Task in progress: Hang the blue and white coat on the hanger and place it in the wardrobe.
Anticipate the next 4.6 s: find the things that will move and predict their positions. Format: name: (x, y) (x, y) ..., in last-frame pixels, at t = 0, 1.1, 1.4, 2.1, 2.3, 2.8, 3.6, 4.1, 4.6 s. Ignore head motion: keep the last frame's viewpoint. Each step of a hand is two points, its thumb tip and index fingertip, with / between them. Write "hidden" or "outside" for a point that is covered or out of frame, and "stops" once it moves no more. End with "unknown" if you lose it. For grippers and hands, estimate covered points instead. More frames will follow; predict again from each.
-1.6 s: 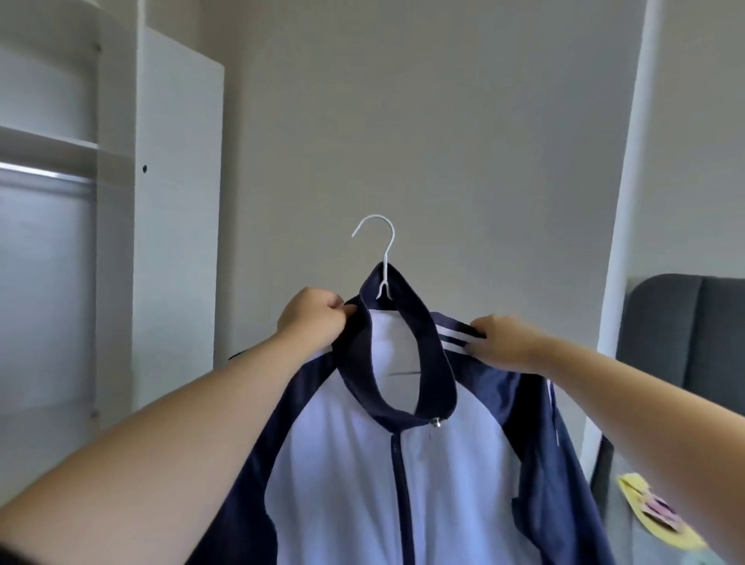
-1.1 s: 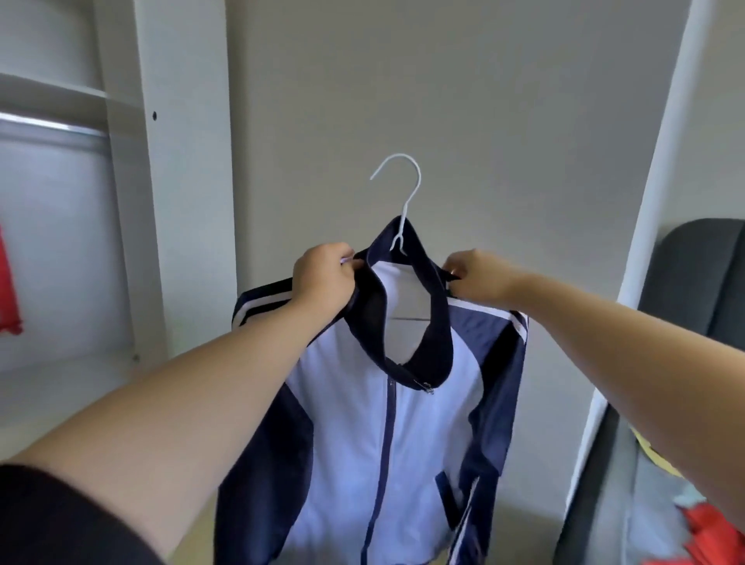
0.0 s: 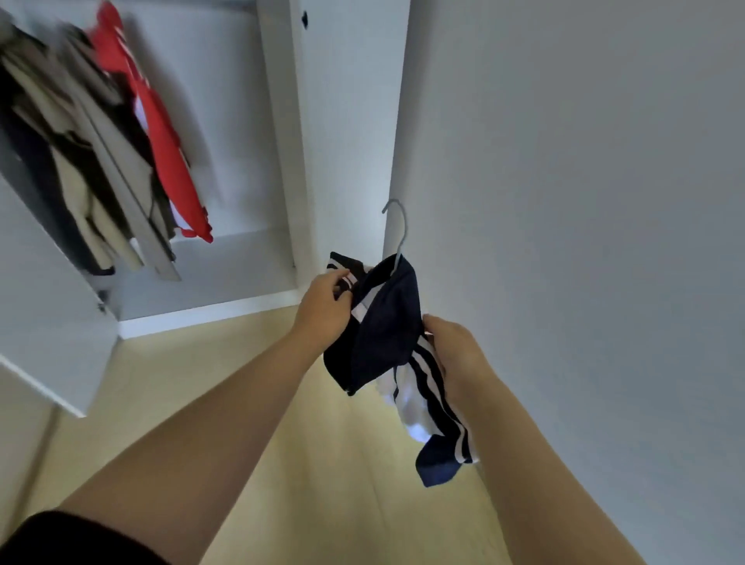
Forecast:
blue and white jacket on a white hanger: (396, 355) (242, 293) (227, 238) (238, 178) (237, 179) (228, 195) (232, 171) (232, 171) hidden
left hand: (346, 287)/(351, 268) (105, 127)/(97, 138) (104, 88)/(110, 99) (152, 29)/(149, 31) (154, 33)/(161, 43) (172, 70)/(168, 64) (225, 80)/(229, 47) (285, 134)/(302, 94) (450, 261)/(479, 207)
right hand: (419, 329)/(407, 345) (144, 115)/(131, 108) (145, 68)/(146, 59) (185, 52)/(185, 44) (193, 43)/(192, 34) (206, 67)/(198, 55) (242, 76)/(261, 61) (302, 147)/(340, 128) (463, 277)/(516, 251)

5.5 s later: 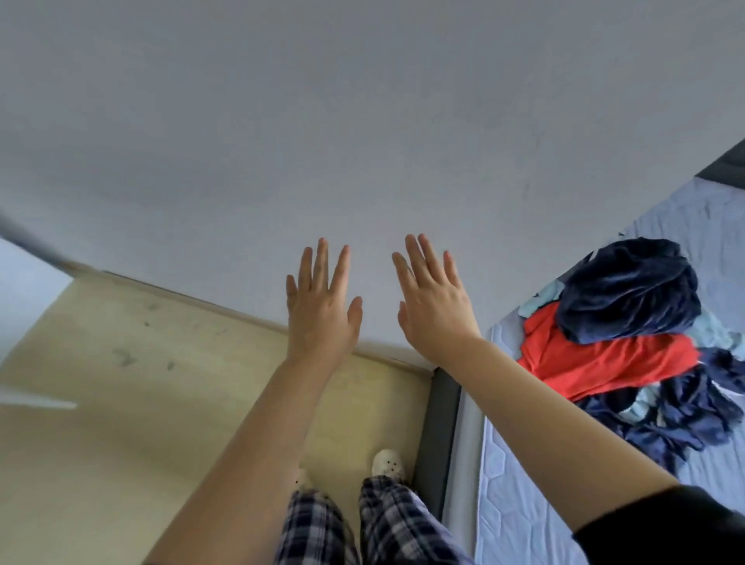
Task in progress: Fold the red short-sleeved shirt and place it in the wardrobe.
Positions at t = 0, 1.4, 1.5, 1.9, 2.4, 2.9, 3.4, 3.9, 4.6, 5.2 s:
red short-sleeved polo shirt: (600, 359) (600, 359) (600, 359) (588, 378) (577, 377) (502, 407) (474, 398) (497, 437) (488, 414) (485, 429)
left hand: (360, 290)/(340, 241) (497, 440)/(492, 411) (488, 449)/(484, 423) (455, 408)/(460, 401) (475, 414)/(475, 411) (455, 400)/(467, 404) (457, 404)/(460, 388) (517, 453)/(521, 461) (485, 416)/(482, 421) (452, 396)/(465, 403)
right hand: (402, 300)/(400, 247) (525, 429)/(517, 401) (524, 425)/(516, 399) (509, 427)/(521, 436) (515, 402)/(517, 401) (519, 400)/(509, 379) (541, 431)/(542, 438) (549, 394)/(547, 387) (549, 398)/(548, 391) (529, 442)/(517, 431)

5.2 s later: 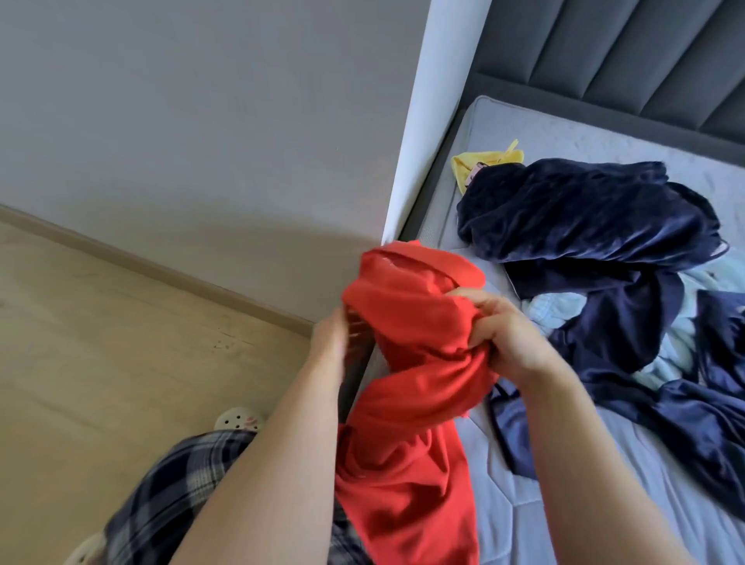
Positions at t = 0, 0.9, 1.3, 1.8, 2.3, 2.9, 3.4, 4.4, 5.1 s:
red short-sleeved polo shirt: (413, 390) (417, 407) (417, 414) (415, 452) (421, 460) (402, 424) (219, 244) outside outside
left hand: (350, 308)/(370, 319) (349, 309)/(311, 288) (357, 333)/(340, 338) (362, 347)/(367, 330) (372, 332)/(374, 328) (310, 244)/(323, 239) outside unknown
right hand: (462, 343)/(435, 312) (462, 343)/(454, 340) (460, 348)/(439, 341) (421, 388)/(416, 405) (391, 321)/(389, 319) (377, 224)/(366, 224) outside outside outside

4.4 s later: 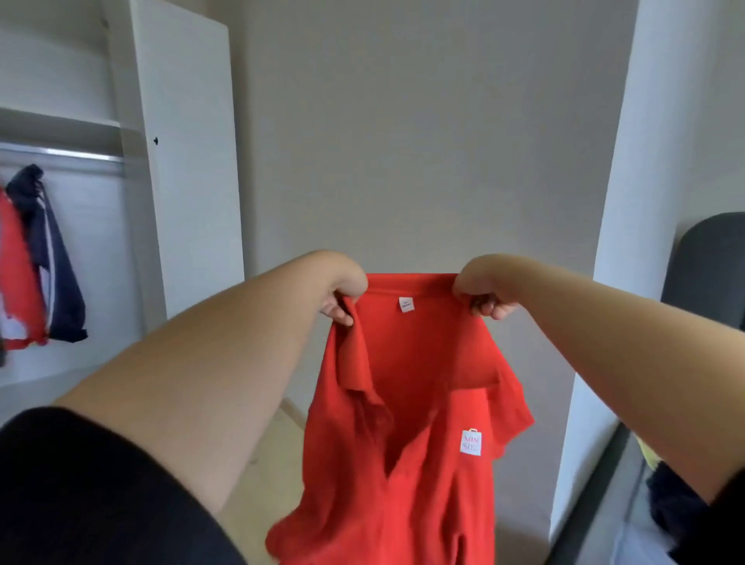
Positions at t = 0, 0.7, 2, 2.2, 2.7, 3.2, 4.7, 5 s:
red short-sleeved polo shirt: (407, 448) (388, 426) (487, 442) (579, 433) outside outside outside outside
left hand: (346, 296)/(349, 310) (347, 329)/(347, 315) (421, 259)/(414, 269) (504, 189)/(481, 192) (702, 158)/(642, 174) (614, 429)/(597, 429) outside outside
right hand: (475, 293)/(471, 304) (436, 331)/(443, 328) (560, 259)/(580, 261) (712, 183)/outside outside outside outside outside

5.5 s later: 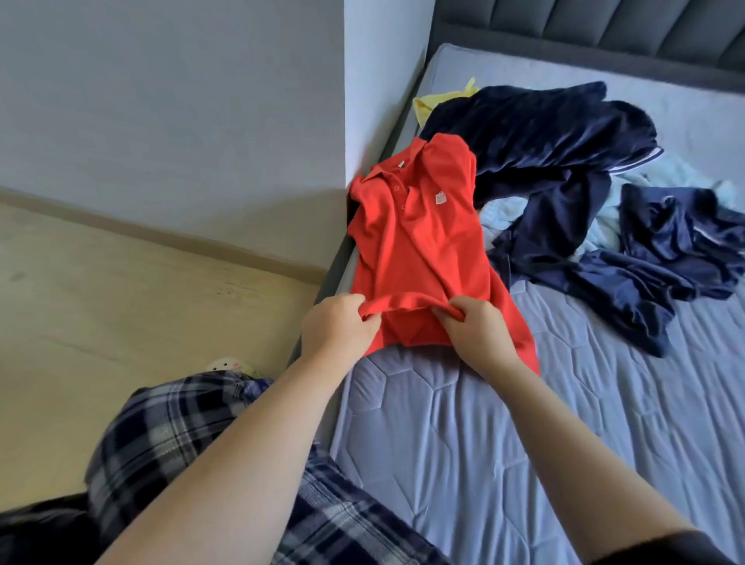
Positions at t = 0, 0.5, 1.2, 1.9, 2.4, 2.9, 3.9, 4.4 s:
red short-sleeved polo shirt: (425, 256) (417, 249) (421, 314) (427, 310) (419, 314) (419, 314) (408, 297) (433, 301)
left hand: (370, 311)/(357, 326) (301, 310)/(316, 295) (342, 371)/(331, 385) (338, 345)/(322, 313) (335, 316)/(332, 296) (334, 268)/(345, 268) (277, 236)/(272, 236) (399, 255)/(389, 229)
right hand: (434, 310)/(451, 328) (505, 332)/(498, 308) (546, 385)/(518, 380) (538, 362)/(544, 340) (440, 308)/(450, 273) (392, 268)/(404, 240) (393, 266)/(406, 238) (483, 219)/(483, 219)

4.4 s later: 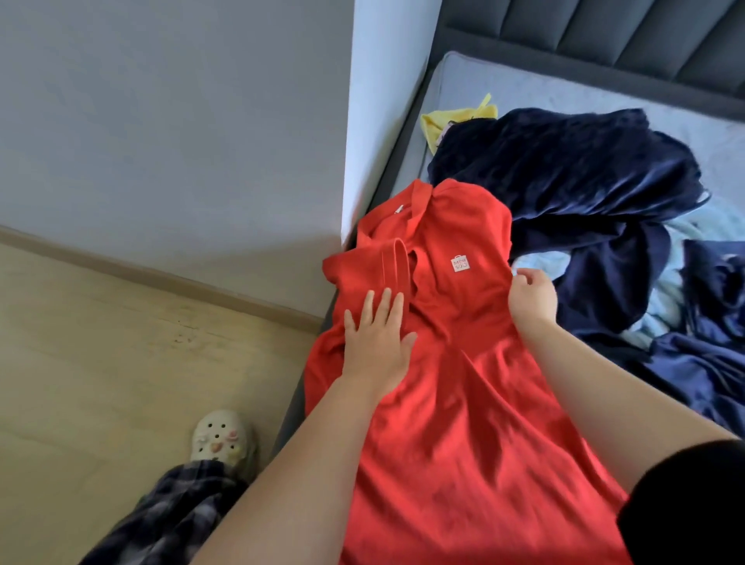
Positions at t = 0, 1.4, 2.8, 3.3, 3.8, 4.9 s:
red short-sleeved polo shirt: (454, 390) (442, 386) (435, 374) (429, 366) (428, 367) (459, 454)
left hand: (411, 329)/(398, 291) (381, 299)/(382, 289) (350, 279)/(337, 259) (344, 258)/(350, 265) (353, 249)/(349, 232) (416, 425)/(430, 409)
right hand: (519, 283)/(515, 278) (460, 284)/(463, 272) (452, 249)/(470, 234) (440, 221)/(447, 217) (469, 216)/(465, 196) (495, 415)/(483, 369)

